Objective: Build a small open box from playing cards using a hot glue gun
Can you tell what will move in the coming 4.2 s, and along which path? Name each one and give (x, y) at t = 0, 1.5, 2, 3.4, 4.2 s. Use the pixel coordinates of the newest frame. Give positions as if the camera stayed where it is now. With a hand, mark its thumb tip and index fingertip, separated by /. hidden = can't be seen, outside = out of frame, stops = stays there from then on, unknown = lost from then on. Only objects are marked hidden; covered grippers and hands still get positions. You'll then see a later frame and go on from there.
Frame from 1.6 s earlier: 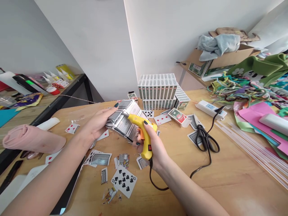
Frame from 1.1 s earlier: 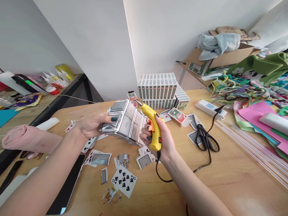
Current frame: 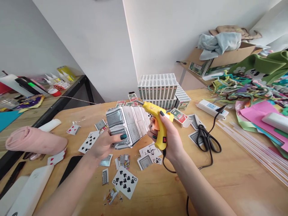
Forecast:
left hand: (127, 136)/(127, 129) (128, 148)/(130, 141) (127, 148)/(127, 141) (128, 151)/(126, 140) unknown

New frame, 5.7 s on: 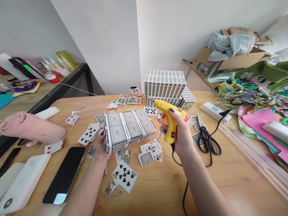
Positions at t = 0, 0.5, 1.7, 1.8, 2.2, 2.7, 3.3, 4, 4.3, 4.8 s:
box made of playing cards: (128, 130) (125, 119) (128, 123) stops
yellow hot glue gun: (169, 113) (174, 113) (159, 119) (159, 119) (157, 121) (155, 122) stops
left hand: (102, 130)/(110, 127) (111, 117)/(113, 105) (112, 107)/(117, 106) (113, 106)/(117, 106) (116, 110)/(117, 109) (119, 117)/(119, 110) (117, 115)/(118, 109) stops
right hand: (171, 111)/(164, 116) (175, 110)/(168, 114) (158, 122)/(151, 124) (158, 122)/(150, 124) (155, 125)/(153, 137) (152, 127)/(153, 137) (151, 128)/(153, 140) (149, 129)/(151, 141) (150, 128)/(155, 140) (152, 125)/(153, 138)

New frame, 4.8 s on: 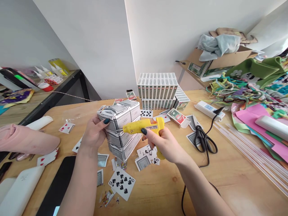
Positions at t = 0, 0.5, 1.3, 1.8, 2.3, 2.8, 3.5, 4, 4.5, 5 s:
box made of playing cards: (122, 129) (122, 129) (122, 128) (122, 128) (121, 127) (120, 127) (120, 127) (117, 124) (121, 124) (120, 123)
yellow hot glue gun: (145, 127) (159, 117) (159, 117) (158, 117) (156, 118) (155, 118) (154, 118) (154, 118) (145, 125) (141, 128)
left hand: (110, 120)/(110, 113) (114, 128)/(112, 115) (117, 125)/(115, 117) (117, 125)/(116, 116) (115, 122)/(112, 114) (114, 121)/(111, 108) (112, 121)/(109, 112) (106, 118)/(107, 111) (111, 117)/(111, 118) (111, 116)/(113, 115)
right hand: (144, 129)/(146, 142) (160, 115)/(153, 127) (160, 115)/(152, 128) (159, 116)/(153, 128) (157, 116)/(151, 128) (156, 116)/(150, 128) (154, 118)/(150, 131) (153, 118)/(148, 130) (143, 128)/(143, 138) (139, 134)/(144, 139)

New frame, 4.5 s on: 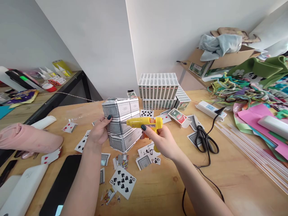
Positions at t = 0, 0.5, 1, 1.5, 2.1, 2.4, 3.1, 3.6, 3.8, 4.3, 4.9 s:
yellow hot glue gun: (146, 124) (142, 128) (143, 125) (144, 125) (143, 127) (143, 127) (142, 127) (143, 128) (142, 128) (142, 129) (145, 126)
left hand: (112, 117)/(113, 117) (112, 116)/(115, 115) (118, 121)/(117, 109) (118, 122)/(117, 110) (117, 122)/(116, 111) (117, 122)/(117, 112) (117, 121)/(116, 111) (117, 121)/(117, 111) (117, 121)/(116, 112) (116, 121)/(116, 113) (116, 119)/(116, 110)
right hand: (144, 127)/(143, 137) (140, 133)/(144, 139) (140, 131)/(142, 137) (140, 131)/(147, 138) (140, 134)/(149, 141) (140, 134)/(150, 142) (140, 133)/(147, 140) (140, 134)/(149, 140) (140, 135)/(150, 141) (140, 137)/(150, 141) (143, 126)/(149, 142)

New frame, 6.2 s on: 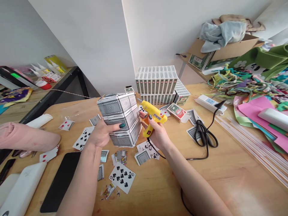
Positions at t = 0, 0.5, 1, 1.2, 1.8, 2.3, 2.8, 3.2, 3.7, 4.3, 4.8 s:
yellow hot glue gun: (153, 113) (152, 115) (152, 117) (154, 116) (151, 115) (153, 115) (154, 115) (159, 111) (162, 110) (159, 110) (158, 110)
left hand: (124, 125)/(123, 114) (132, 126)/(130, 116) (132, 129)/(130, 118) (129, 134)/(132, 120) (131, 130)/(132, 119) (133, 137)/(135, 120) (135, 136)/(134, 119) (126, 132)/(128, 116) (120, 125)/(124, 114) (116, 121)/(122, 116) (116, 121)/(123, 116)
right hand: (149, 116)/(144, 112) (138, 124)/(143, 119) (137, 126)/(145, 119) (138, 124)/(145, 121) (136, 127)/(143, 121) (138, 124)/(144, 122) (138, 124)/(145, 120) (142, 122)/(150, 116) (144, 124)/(150, 116) (144, 125)/(148, 118) (143, 125)/(147, 118)

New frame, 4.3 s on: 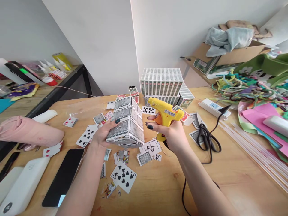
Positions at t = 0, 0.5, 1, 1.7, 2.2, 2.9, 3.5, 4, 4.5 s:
box made of playing cards: (126, 122) (127, 123) (126, 123) (122, 123) stops
yellow hot glue gun: (165, 111) (164, 111) (163, 112) (148, 125) (147, 124) (147, 124) (145, 125) (143, 127) (141, 129)
left hand: (121, 120)/(126, 115) (121, 120)/(127, 116) (120, 121)/(127, 116) (111, 118)/(116, 116) (113, 124)/(118, 117) (114, 124)/(119, 119) (114, 123)/(118, 119) (112, 120)/(116, 120) (112, 119)/(115, 120)
right hand: (150, 125)/(153, 119) (149, 125)/(152, 118) (147, 128)/(152, 121) (141, 133)/(140, 129) (141, 133)/(140, 130) (139, 130)/(138, 127) (137, 133)/(134, 126) (135, 135)/(132, 131) (134, 139)/(131, 133)

